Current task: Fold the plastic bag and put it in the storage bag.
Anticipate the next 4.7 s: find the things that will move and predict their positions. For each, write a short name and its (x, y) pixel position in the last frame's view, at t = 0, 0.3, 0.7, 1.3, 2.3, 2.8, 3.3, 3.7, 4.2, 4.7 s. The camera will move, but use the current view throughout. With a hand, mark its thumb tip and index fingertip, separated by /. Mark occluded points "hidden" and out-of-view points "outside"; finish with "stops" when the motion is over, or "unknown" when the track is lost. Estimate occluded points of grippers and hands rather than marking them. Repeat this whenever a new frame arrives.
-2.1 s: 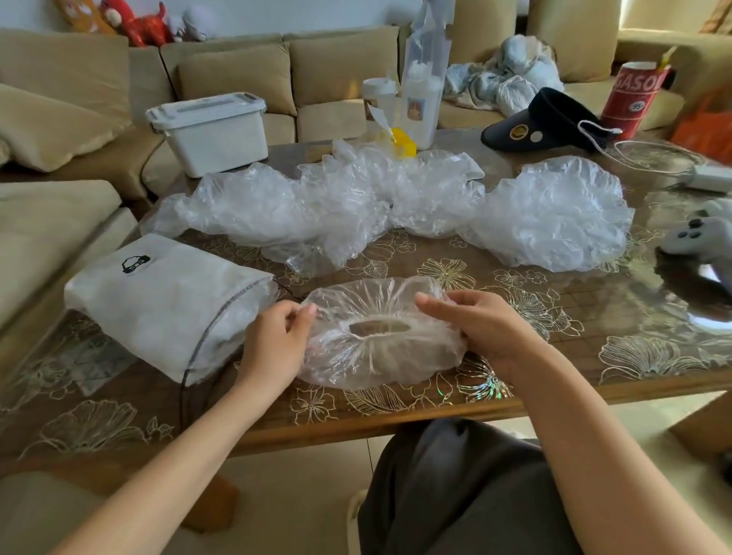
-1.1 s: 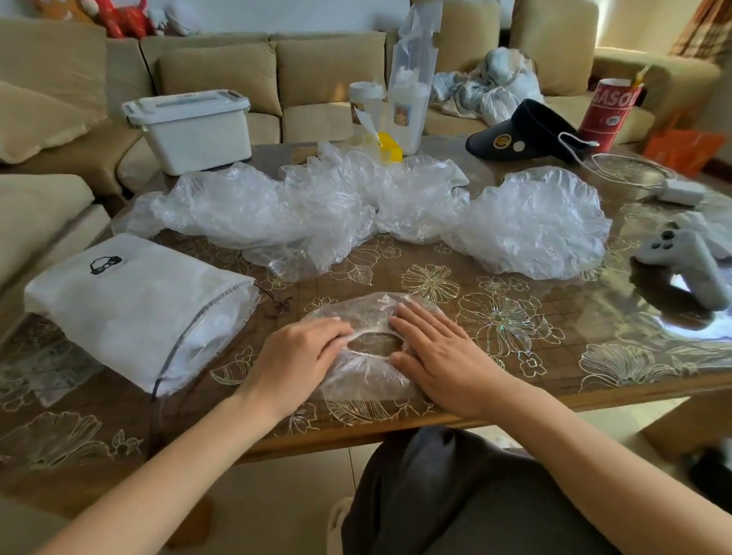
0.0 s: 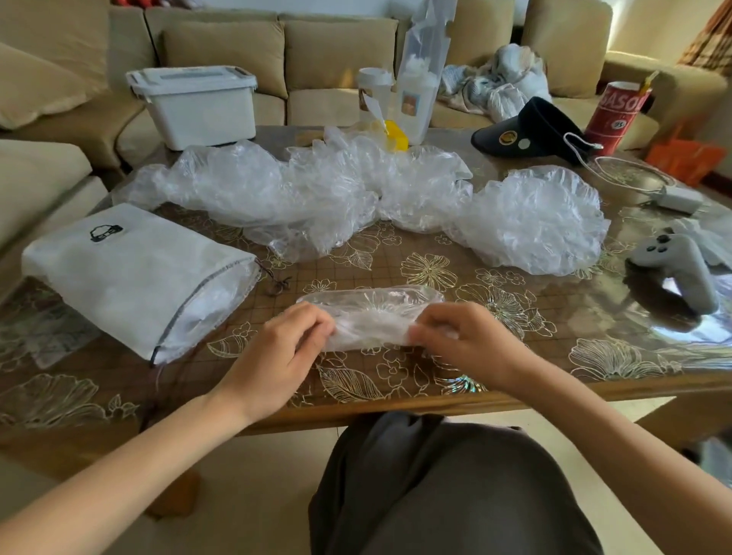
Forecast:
clear elastic plastic bag: (372, 318) (373, 308) (369, 304) (313, 342) (293, 351) (274, 370) (254, 332) (245, 306) (271, 306) (264, 304)
left hand: (335, 322)/(335, 332) (335, 277)/(328, 296) (339, 271)/(325, 279) (297, 234)/(276, 242) (288, 286)/(290, 278) (255, 269)/(308, 314) (267, 294)/(274, 291) (254, 259)/(258, 272) (279, 295)/(286, 288) (265, 323)/(275, 284)
right hand: (406, 327)/(408, 344) (405, 284)/(418, 309) (403, 276)/(416, 276) (280, 316)/(286, 319) (316, 285)/(304, 290) (323, 305)/(293, 314) (332, 311)/(308, 252) (275, 361)/(236, 323) (265, 328)/(300, 362) (273, 323)/(295, 296)

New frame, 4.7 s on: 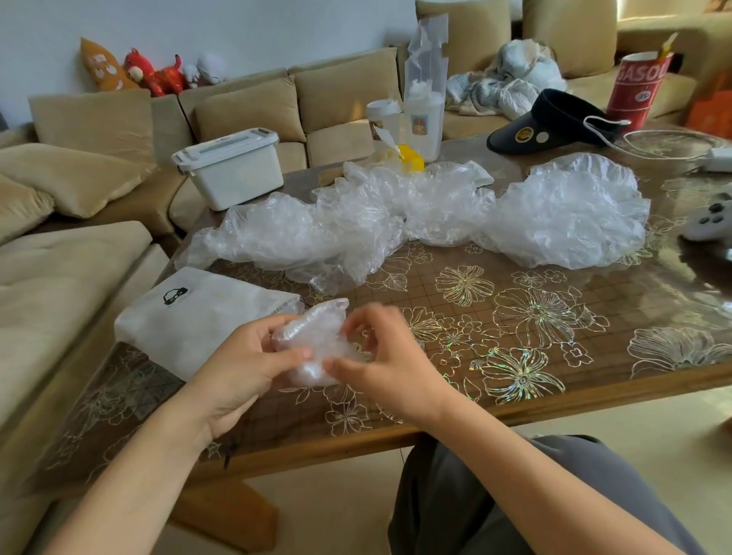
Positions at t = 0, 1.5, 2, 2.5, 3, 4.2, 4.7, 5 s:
clear elastic plastic bag: (313, 341) (272, 370) (311, 334) (256, 347) hidden hidden hidden hidden
clear elastic plastic bag: hidden hidden hidden hidden hidden (389, 299) (341, 262) (374, 290)
clear elastic plastic bag: hidden hidden hidden hidden hidden (427, 278) (429, 270) (463, 261)
left hand: (317, 358)/(320, 321) (270, 357)/(280, 339) (251, 333)/(230, 292) (210, 303)/(220, 265) (262, 347)/(237, 305) (380, 327)/(385, 291) (304, 264)/(324, 266) (406, 341)/(413, 300)
right hand: (323, 357)/(339, 329) (250, 377)/(261, 359) (313, 334)/(312, 326) (262, 358)/(263, 358) (247, 336)/(244, 335) (445, 289)/(440, 290) (460, 273)/(472, 265) (502, 264)/(501, 245)

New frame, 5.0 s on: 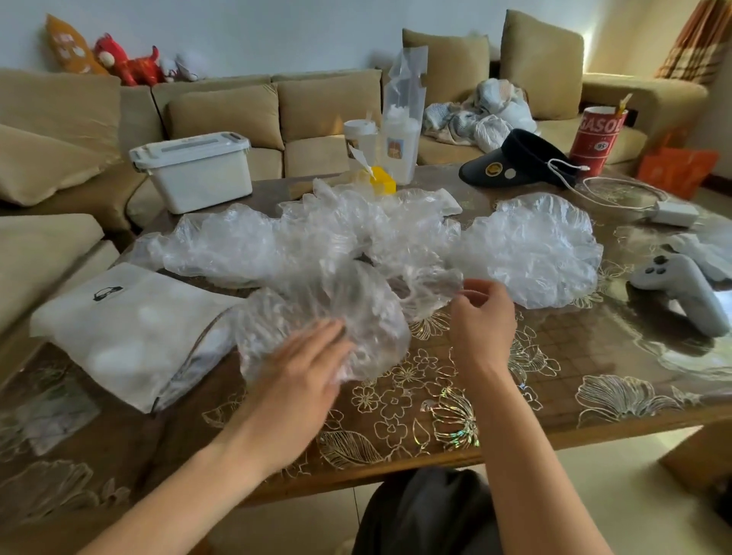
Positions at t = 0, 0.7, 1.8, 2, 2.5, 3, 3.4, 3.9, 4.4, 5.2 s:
clear elastic plastic bag: (326, 320) (336, 382) (343, 378) (350, 396) (347, 409) (343, 396) (347, 366) (341, 352) (373, 310) (377, 327)
clear elastic plastic bag: (426, 289) (407, 286) stops
left hand: (355, 379)/(367, 332) (328, 377)/(323, 327) (282, 327)/(286, 344) (304, 342)/(306, 318) (316, 407)/(319, 357) (307, 449)/(324, 425) (289, 344)/(281, 380) (289, 317)/(289, 334) (311, 240)/(333, 251) (350, 273)/(344, 272)
right hand: (462, 300)/(462, 280) (342, 361)/(344, 322) (397, 312)/(403, 314) (388, 324)/(377, 305) (358, 385)/(358, 334) (396, 453)/(378, 392) (391, 324)/(420, 352) (384, 302)/(391, 281) (352, 289)/(350, 294) (372, 278)/(362, 281)

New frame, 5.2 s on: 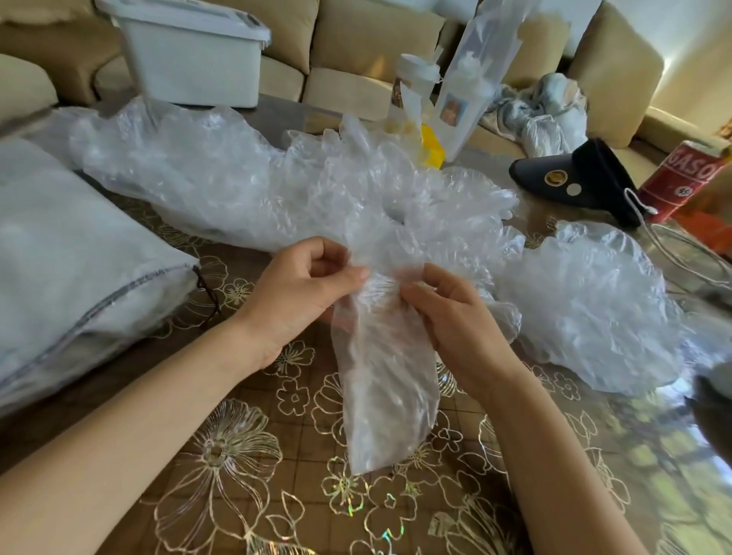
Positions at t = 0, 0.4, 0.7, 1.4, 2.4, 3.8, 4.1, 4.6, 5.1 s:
clear elastic plastic bag: (385, 360) (416, 350) (402, 359) (323, 312) (379, 272) (203, 345) (171, 326) (152, 357) (9, 362)
white drawstring storage bag: (63, 269) (63, 269) (63, 269) (63, 269) (63, 269) (63, 269) (63, 269) (63, 269) outside
left hand: (371, 270)/(361, 264) (355, 239)/(377, 275) (387, 293)/(399, 304) (337, 262)/(335, 258) (376, 292)/(373, 252) (198, 353)/(207, 289) outside (31, 324)/(30, 233) outside
right hand: (396, 283)/(382, 284) (412, 288)/(400, 301) (420, 297)/(383, 266) (368, 333)/(329, 263) (369, 292)/(379, 295) (166, 343)/(210, 297) (201, 331)/(203, 320) (181, 357)/(189, 332) (17, 369)/(21, 372)

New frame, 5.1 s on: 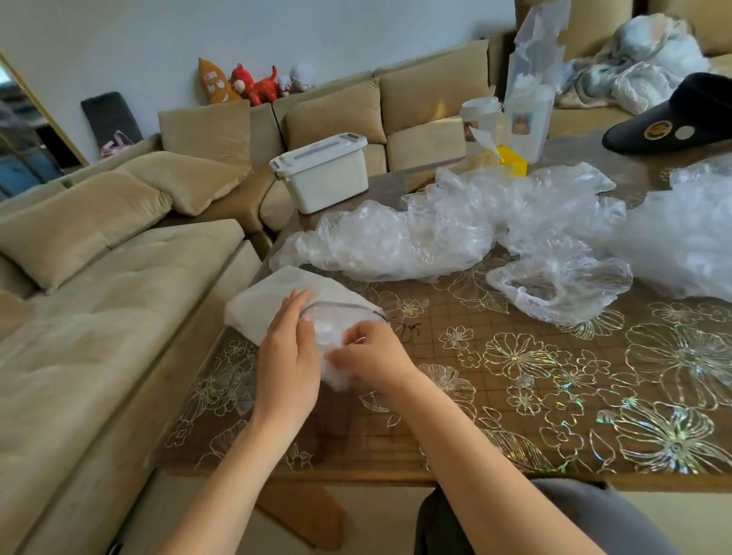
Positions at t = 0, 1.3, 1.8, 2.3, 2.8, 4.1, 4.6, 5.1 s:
clear elastic plastic bag: (559, 286) (572, 278) (519, 294) (533, 313) (541, 323) (511, 365) (518, 370) (525, 369)
white drawstring storage bag: (297, 315) (316, 314) (320, 327) stops
left hand: (302, 314)/(312, 286) (376, 352)/(357, 324) (499, 278)/(508, 288) (513, 324)/(513, 311) (472, 314)/(497, 304) (493, 356)/(489, 315) (465, 373)/(467, 349) (482, 363)/(478, 357)
right hand: (336, 357)/(341, 355) (536, 312)/(546, 262) (504, 331)/(501, 339) (526, 297)/(556, 268) (606, 330)/(571, 308) (504, 349)/(509, 309) (560, 349)/(535, 327) (567, 353)/(545, 344)

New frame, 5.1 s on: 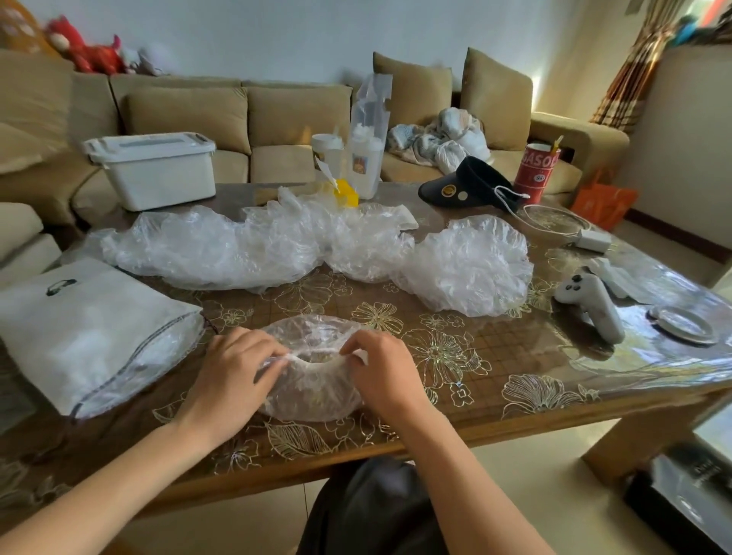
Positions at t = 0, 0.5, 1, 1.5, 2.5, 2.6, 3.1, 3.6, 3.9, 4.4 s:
clear elastic plastic bag: (311, 366) (301, 375) (300, 351) (295, 354) (297, 389) (298, 373) (284, 395) (256, 350) (257, 334) (221, 329)
left hand: (286, 365)/(285, 361) (275, 435)/(281, 399) (255, 351)/(263, 362) (260, 336)/(247, 344) (273, 277)/(276, 289) (290, 319)/(293, 316) (296, 339)/(299, 332) (238, 291)/(230, 298) (230, 281)/(218, 289) (193, 265)/(184, 284)
right hand: (353, 352)/(339, 347) (316, 401)/(320, 374) (331, 362)/(328, 360) (324, 323)/(347, 353) (290, 359)/(293, 352) (296, 353)/(296, 345) (310, 326)/(314, 330) (270, 369)/(296, 355) (243, 384)/(243, 382) (290, 346)/(292, 347)

